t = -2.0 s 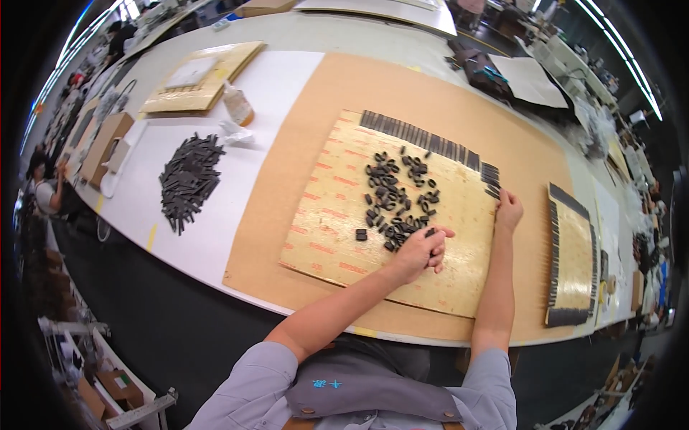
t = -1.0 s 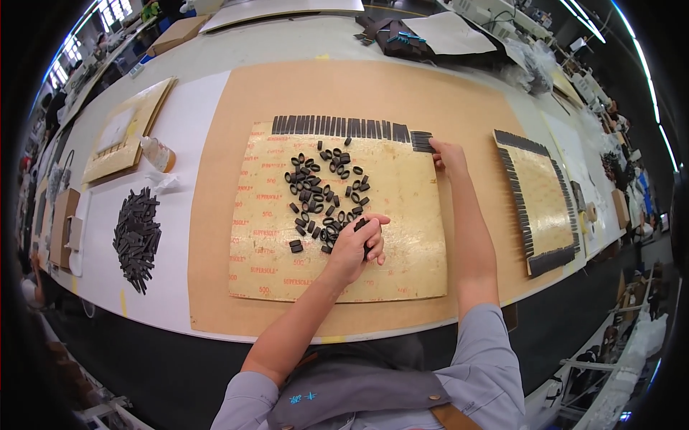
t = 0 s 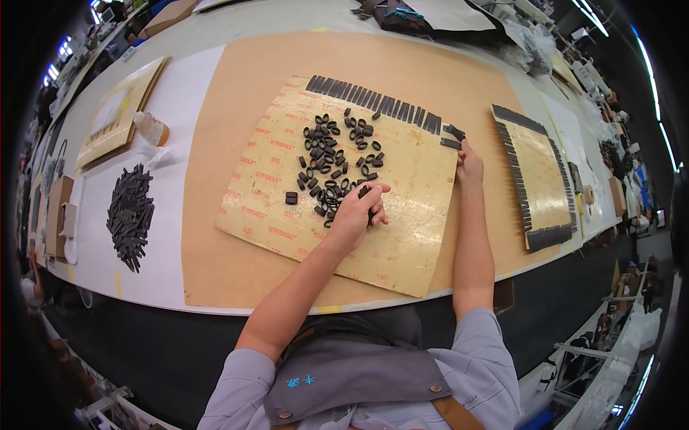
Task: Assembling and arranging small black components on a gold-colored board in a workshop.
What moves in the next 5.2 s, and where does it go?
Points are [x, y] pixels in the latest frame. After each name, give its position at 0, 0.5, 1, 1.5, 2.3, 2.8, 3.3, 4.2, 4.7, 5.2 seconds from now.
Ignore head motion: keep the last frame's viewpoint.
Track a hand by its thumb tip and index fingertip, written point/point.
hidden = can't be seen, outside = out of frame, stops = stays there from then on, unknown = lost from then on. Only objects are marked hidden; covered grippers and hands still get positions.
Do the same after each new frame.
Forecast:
gold-colored board: [349, 181] [343, 181] [342, 181] [342, 181] [336, 182] [336, 182] [336, 182] [336, 182] [335, 180] [348, 166]
bundle of black strips: [366, 201] [363, 202] [367, 204] [372, 210] [352, 211] [359, 212] [358, 204] [329, 227] [291, 316] [256, 280]
small bunch of flat black strips: [454, 133] [446, 137] [445, 139] [446, 142] [468, 143] [364, 217] hidden hidden hidden hidden
pair of flat black strips: [450, 144] [450, 144] [450, 144] [450, 144] [450, 144] [450, 144] [446, 163] hidden hidden hidden
left hand: [378, 188]/[386, 190] [377, 190]/[386, 193] [380, 193]/[388, 195] [386, 198]/[393, 202] [368, 195]/[378, 202] [364, 196]/[373, 200] [371, 196]/[377, 194] [336, 207]/[342, 216] [303, 309]/[308, 319] [264, 271]/[270, 276]
right hand: [462, 138]/[458, 141] [454, 137]/[452, 143] [454, 134]/[453, 137] [454, 137]/[453, 141] [478, 147]/[476, 149] [379, 210]/[382, 202] [454, 161]/[454, 166] [407, 175]/[411, 168] [448, 188]/[457, 186] [451, 217]/[458, 213]

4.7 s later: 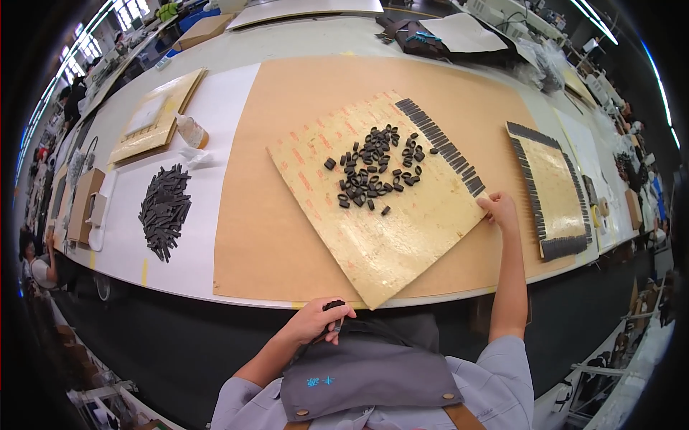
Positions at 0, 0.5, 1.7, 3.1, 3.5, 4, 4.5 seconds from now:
gold-colored board: [379, 190] [397, 174] [392, 173] [365, 184] [376, 170] stops
bundle of black strips: [335, 314] [302, 277] [290, 245] [378, 253] [277, 240] [282, 242] [283, 238]
left hand: [348, 308]/[351, 318] [311, 268]/[316, 275] [299, 240]/[294, 252] [392, 251]/[393, 253] [290, 232]/[286, 239] [295, 236]/[292, 244] [298, 233]/[294, 243]
right hand: [480, 201]/[488, 200] [485, 225]/[491, 222] [480, 239]/[478, 243] [392, 263]/[395, 257] [481, 232]/[482, 235] stops

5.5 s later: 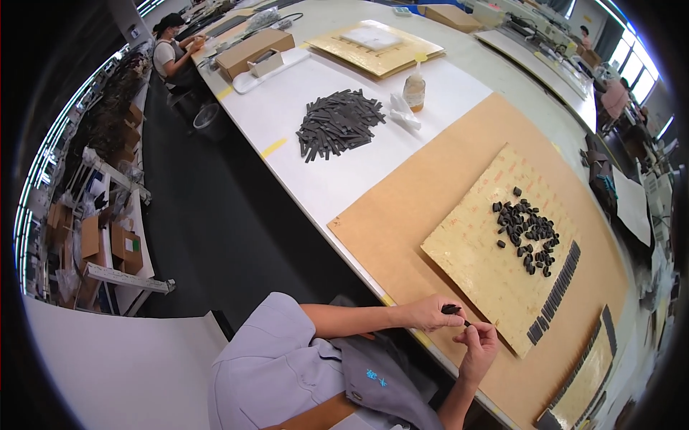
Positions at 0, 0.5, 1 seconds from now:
left hand: [462, 322]/[460, 324] [453, 338]/[447, 331] [456, 332]/[450, 329]
right hand: [472, 326]/[473, 326] [460, 334]/[459, 332] [463, 332]/[464, 333]

